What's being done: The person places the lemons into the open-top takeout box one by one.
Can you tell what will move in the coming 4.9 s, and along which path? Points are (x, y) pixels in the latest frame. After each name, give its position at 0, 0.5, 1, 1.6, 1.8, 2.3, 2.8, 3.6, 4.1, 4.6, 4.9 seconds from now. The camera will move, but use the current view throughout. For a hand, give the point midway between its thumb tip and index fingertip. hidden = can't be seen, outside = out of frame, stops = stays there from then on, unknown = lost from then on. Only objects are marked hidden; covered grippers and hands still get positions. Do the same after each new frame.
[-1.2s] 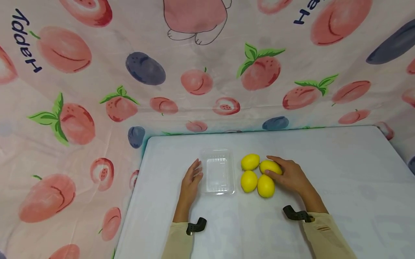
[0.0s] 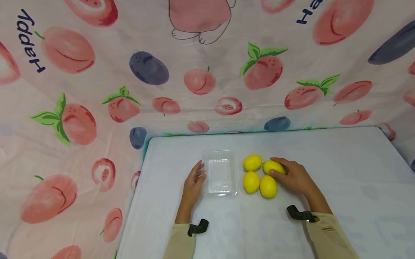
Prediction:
yellow lemon: (274, 168) (275, 169) (275, 169) (276, 169) (276, 169) (274, 167) (263, 161) (235, 155) (223, 155) (217, 156) (216, 156)
right hand: (271, 165) (271, 166) (272, 166) (273, 165) (274, 165) (272, 162) (260, 157) (232, 152) (221, 152) (215, 152) (213, 153)

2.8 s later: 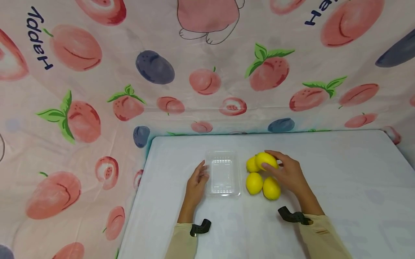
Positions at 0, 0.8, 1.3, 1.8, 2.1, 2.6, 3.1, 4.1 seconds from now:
yellow lemon: (267, 162) (238, 156) (227, 155) (221, 156) (219, 157) (217, 159) (217, 161) (217, 165)
right hand: (264, 158) (236, 153) (224, 153) (219, 153) (216, 153) (215, 155) (215, 157) (215, 159)

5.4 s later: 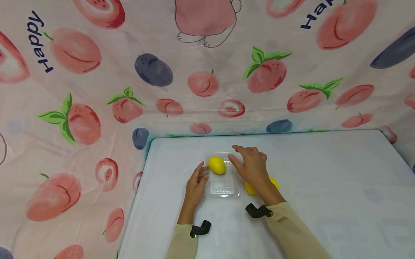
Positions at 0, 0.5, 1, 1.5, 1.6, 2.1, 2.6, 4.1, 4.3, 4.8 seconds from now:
right hand: (231, 152) (247, 151) (259, 162) (267, 174) (268, 176) (268, 183) (267, 187) (268, 187) (269, 186) (267, 183)

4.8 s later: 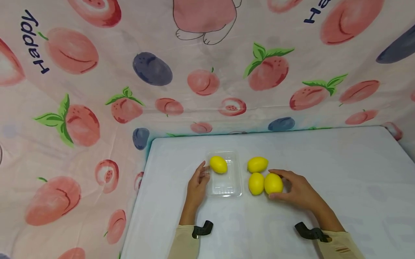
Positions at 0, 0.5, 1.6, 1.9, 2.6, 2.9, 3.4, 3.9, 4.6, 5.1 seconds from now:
yellow lemon: (273, 185) (270, 183) (251, 175) (243, 173) (227, 173) (224, 173) (223, 176) (223, 177) (221, 179) (221, 180)
right hand: (269, 183) (266, 182) (248, 174) (239, 173) (224, 172) (221, 173) (220, 175) (220, 175) (219, 178) (218, 178)

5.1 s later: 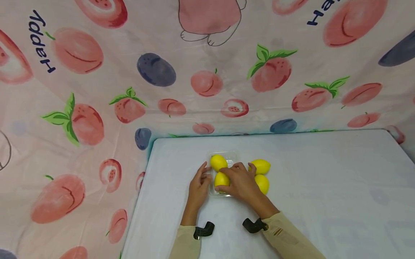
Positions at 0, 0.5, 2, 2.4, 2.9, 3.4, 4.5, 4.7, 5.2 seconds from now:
yellow lemon: (261, 167) (261, 167) (261, 167) (261, 167) (261, 165) (263, 166) (270, 165) (268, 165) (263, 164)
right hand: (219, 179) (220, 176) (258, 157) (258, 159) (261, 161) (264, 163) (270, 161) (269, 160) (262, 159)

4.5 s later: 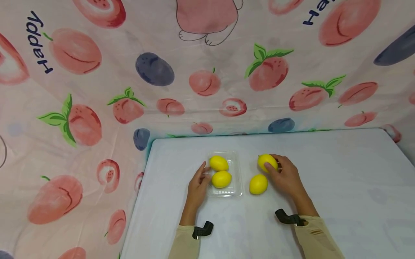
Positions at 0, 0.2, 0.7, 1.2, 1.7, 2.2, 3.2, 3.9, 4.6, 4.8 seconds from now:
yellow lemon: (268, 163) (266, 163) (261, 163) (256, 161) (250, 161) (245, 160) (231, 161) stops
right hand: (268, 160) (267, 159) (260, 158) (255, 157) (248, 158) (243, 158) (230, 159) stops

